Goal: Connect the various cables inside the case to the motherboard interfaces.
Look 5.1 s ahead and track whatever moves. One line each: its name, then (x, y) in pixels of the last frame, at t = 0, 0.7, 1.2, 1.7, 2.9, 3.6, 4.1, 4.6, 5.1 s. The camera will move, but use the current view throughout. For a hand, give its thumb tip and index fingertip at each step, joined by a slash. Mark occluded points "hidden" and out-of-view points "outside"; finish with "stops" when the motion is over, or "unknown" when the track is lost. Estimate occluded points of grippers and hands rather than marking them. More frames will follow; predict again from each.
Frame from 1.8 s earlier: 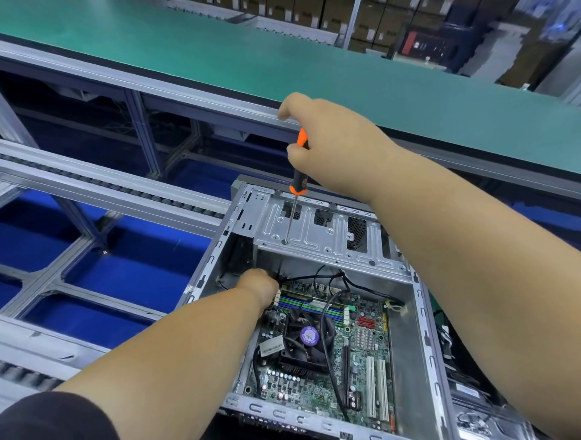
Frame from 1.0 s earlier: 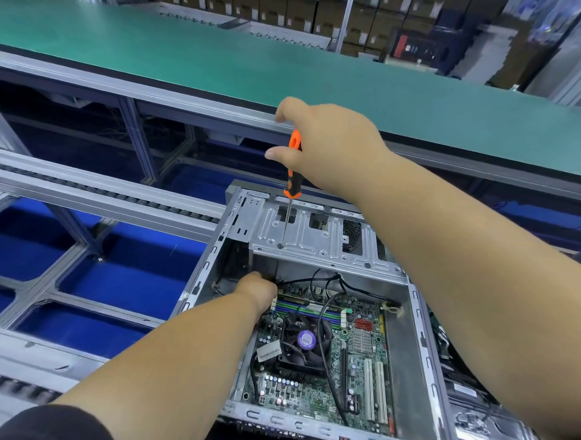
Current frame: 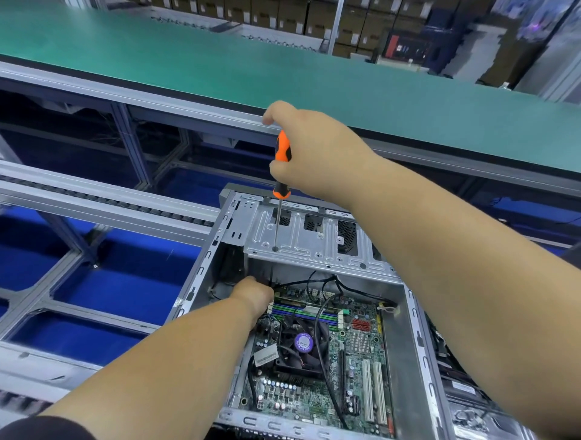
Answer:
orange and black screwdriver: (281, 193) (277, 197) (282, 197) (282, 196) (283, 195) (284, 197) (278, 197) (282, 195) (420, 86)
left hand: (266, 296)/(255, 280) (268, 297)/(256, 280) (264, 298)/(255, 282) (265, 296)/(257, 285) (265, 297)/(257, 285) (265, 294)/(255, 284) (267, 298)/(256, 284) (268, 291)/(262, 286) (267, 277)/(277, 279)
right hand: (278, 156)/(268, 121) (254, 148)/(263, 113) (267, 144)/(271, 122) (262, 155)/(270, 122) (264, 146)/(279, 127) (263, 152)/(288, 147) (262, 165)/(279, 151) (270, 161)/(289, 135) outside

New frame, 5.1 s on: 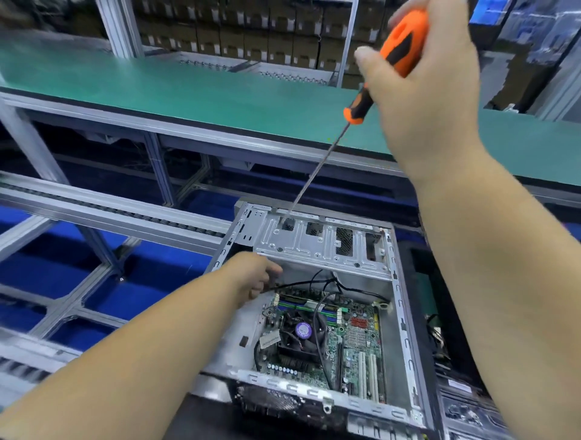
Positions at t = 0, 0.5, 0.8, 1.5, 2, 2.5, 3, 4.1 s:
orange and black screwdriver: (354, 115) (309, 226) outside outside outside outside hidden hidden
yellow and black screwdriver: hidden (430, 436) (430, 436) (430, 436) (430, 436) (430, 436) (430, 436) (441, 282)
left hand: (272, 271)/(281, 274) (128, 250)/(151, 266) outside outside outside outside/(12, 374) (298, 276)/(312, 293) (329, 283)/(330, 289)
right hand: (367, 41)/(400, 26) (361, 146)/(376, 160) (138, 248)/(155, 246) outside outside (55, 337)/(67, 333) (432, 274)/(434, 284) (446, 282)/(458, 277)

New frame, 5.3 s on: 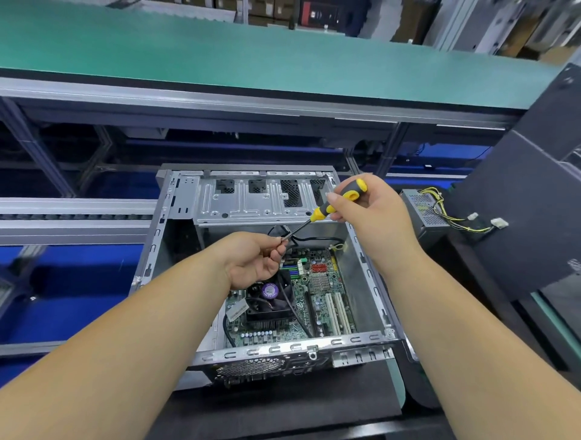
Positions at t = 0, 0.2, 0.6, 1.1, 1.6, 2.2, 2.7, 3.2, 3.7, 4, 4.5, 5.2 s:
yellow and black screwdriver: (320, 213) (322, 214) (320, 212) (313, 220) (350, 205) (344, 208) (336, 301) (333, 317) (329, 327) (327, 328) (328, 333) (325, 334)
left hand: (282, 243)/(288, 245) (283, 243)/(289, 245) (282, 243)/(288, 246) (272, 234)/(277, 243) (283, 223)/(292, 229) (284, 237)/(298, 247) (276, 255)/(280, 258) (305, 295)/(297, 276) (305, 326)/(297, 297) (304, 325)/(297, 297) (305, 325)/(297, 297) (300, 318)/(296, 297)
right hand: (331, 195)/(337, 197) (336, 195)/(341, 196) (336, 194)/(342, 196) (328, 213)/(334, 206) (349, 194)/(354, 190) (345, 192)/(350, 195) (329, 292)/(333, 278) (330, 307)/(329, 294) (326, 316)/(320, 304) (325, 317)/(318, 305) (327, 323)/(319, 307) (304, 307)/(321, 308)

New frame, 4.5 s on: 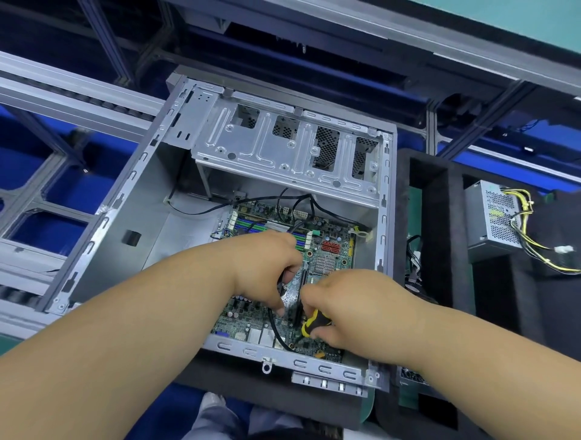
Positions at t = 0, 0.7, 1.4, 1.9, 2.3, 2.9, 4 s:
yellow and black screwdriver: (308, 329) (302, 331) (305, 327) (306, 324) (303, 325) (298, 327) (342, 180)
left hand: (283, 314)/(286, 280) (280, 304)/(286, 279) (281, 307)/(288, 278) (283, 305)/(288, 278) (280, 303)/(288, 280) (263, 227)/(291, 231) (285, 209)/(289, 204)
right hand: (304, 329)/(303, 306) (285, 301)/(307, 305) (285, 300)/(315, 292) (281, 298)/(324, 298) (287, 319)/(294, 294) (291, 315)/(302, 299) (372, 156)/(375, 162)

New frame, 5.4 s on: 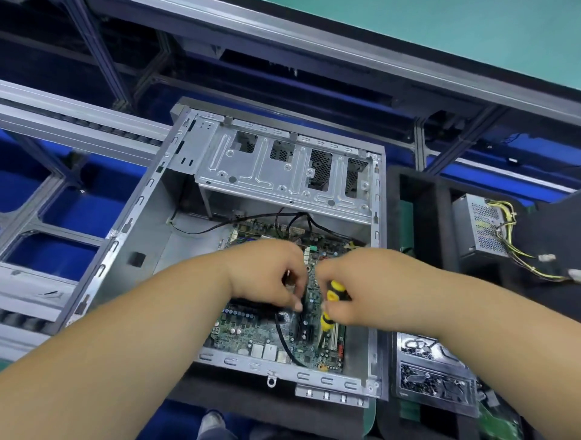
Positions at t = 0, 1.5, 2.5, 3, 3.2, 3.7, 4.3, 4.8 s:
yellow and black screwdriver: (327, 322) (329, 339) hidden hidden hidden hidden hidden hidden
left hand: (302, 309)/(299, 298) (274, 320)/(272, 307) (273, 323)/(270, 311) (274, 321)/(272, 310) (274, 322)/(272, 311) (274, 321)/(275, 312) (275, 323)/(275, 314) (276, 325)/(276, 316)
right hand: (319, 305)/(325, 292) (316, 322)/(320, 304) (332, 321)/(345, 329) unknown

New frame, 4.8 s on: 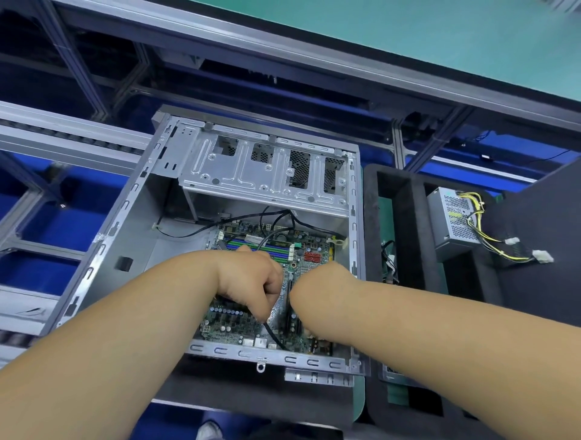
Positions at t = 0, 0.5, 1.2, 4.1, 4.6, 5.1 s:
yellow and black screwdriver: hidden (317, 333) hidden hidden hidden (326, 288)

